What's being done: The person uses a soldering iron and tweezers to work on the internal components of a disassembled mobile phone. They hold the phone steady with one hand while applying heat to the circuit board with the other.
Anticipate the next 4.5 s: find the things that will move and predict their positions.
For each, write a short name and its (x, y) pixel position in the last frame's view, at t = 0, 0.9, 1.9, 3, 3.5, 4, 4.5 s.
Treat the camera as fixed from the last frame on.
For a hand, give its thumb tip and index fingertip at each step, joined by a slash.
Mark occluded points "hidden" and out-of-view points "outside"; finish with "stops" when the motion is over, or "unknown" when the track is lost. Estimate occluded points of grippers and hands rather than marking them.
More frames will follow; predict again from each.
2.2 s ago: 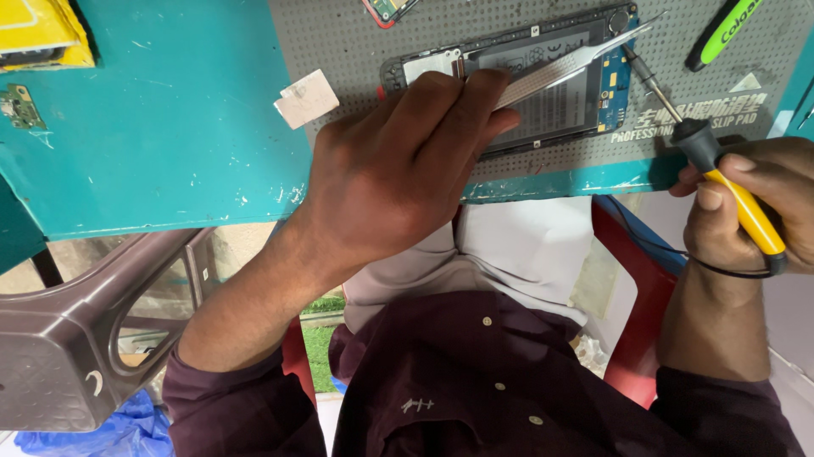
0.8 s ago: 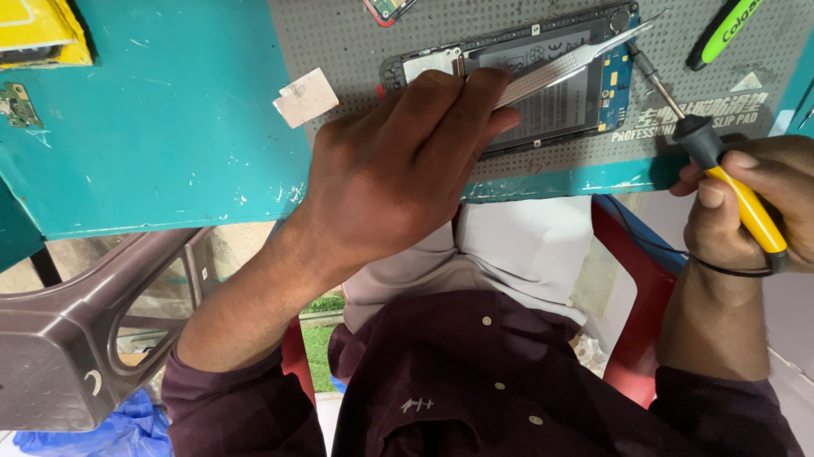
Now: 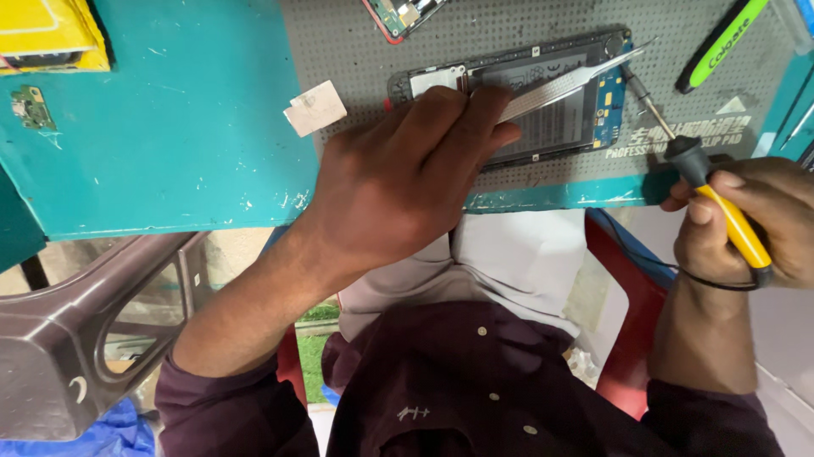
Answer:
yellow and black soldering iron: (692, 165) (708, 161) (717, 158) (721, 141) (691, 114) (673, 117) (654, 118)
silver metal tweezers: (557, 89) (569, 84) (572, 83) (553, 74) (523, 53) (511, 55) (514, 66)
left hand: (507, 143)/(500, 89) (526, 142)/(504, 88) (531, 143)/(513, 86) (507, 126)/(499, 77) (483, 96)/(478, 59) (473, 95)/(467, 59) (476, 105)/(469, 70)
right hand: (701, 198)/(724, 182) (709, 201)/(748, 178) (721, 196)/(757, 176) (734, 182)/(765, 157) (694, 152)/(716, 126) (677, 148)/(689, 122) (662, 146)/(683, 121)

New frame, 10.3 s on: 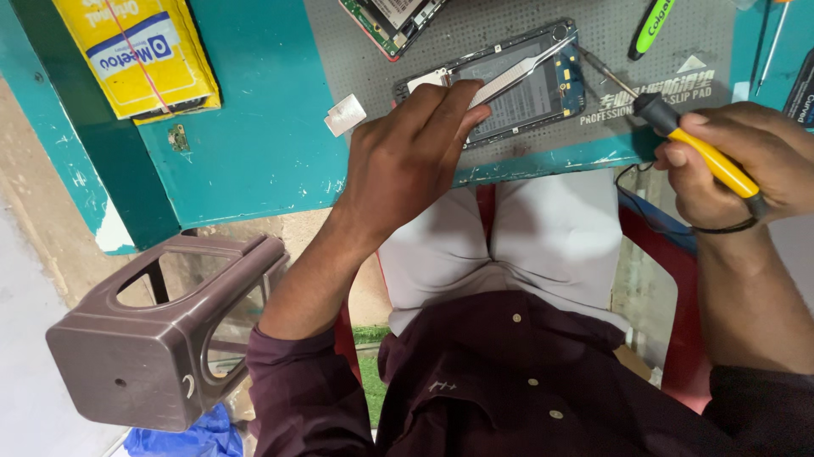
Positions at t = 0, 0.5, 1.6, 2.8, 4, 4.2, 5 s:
yellow and black soldering iron: (661, 116) (661, 133) stops
right hand: (664, 139)/(685, 123) (672, 162)/(693, 140) stops

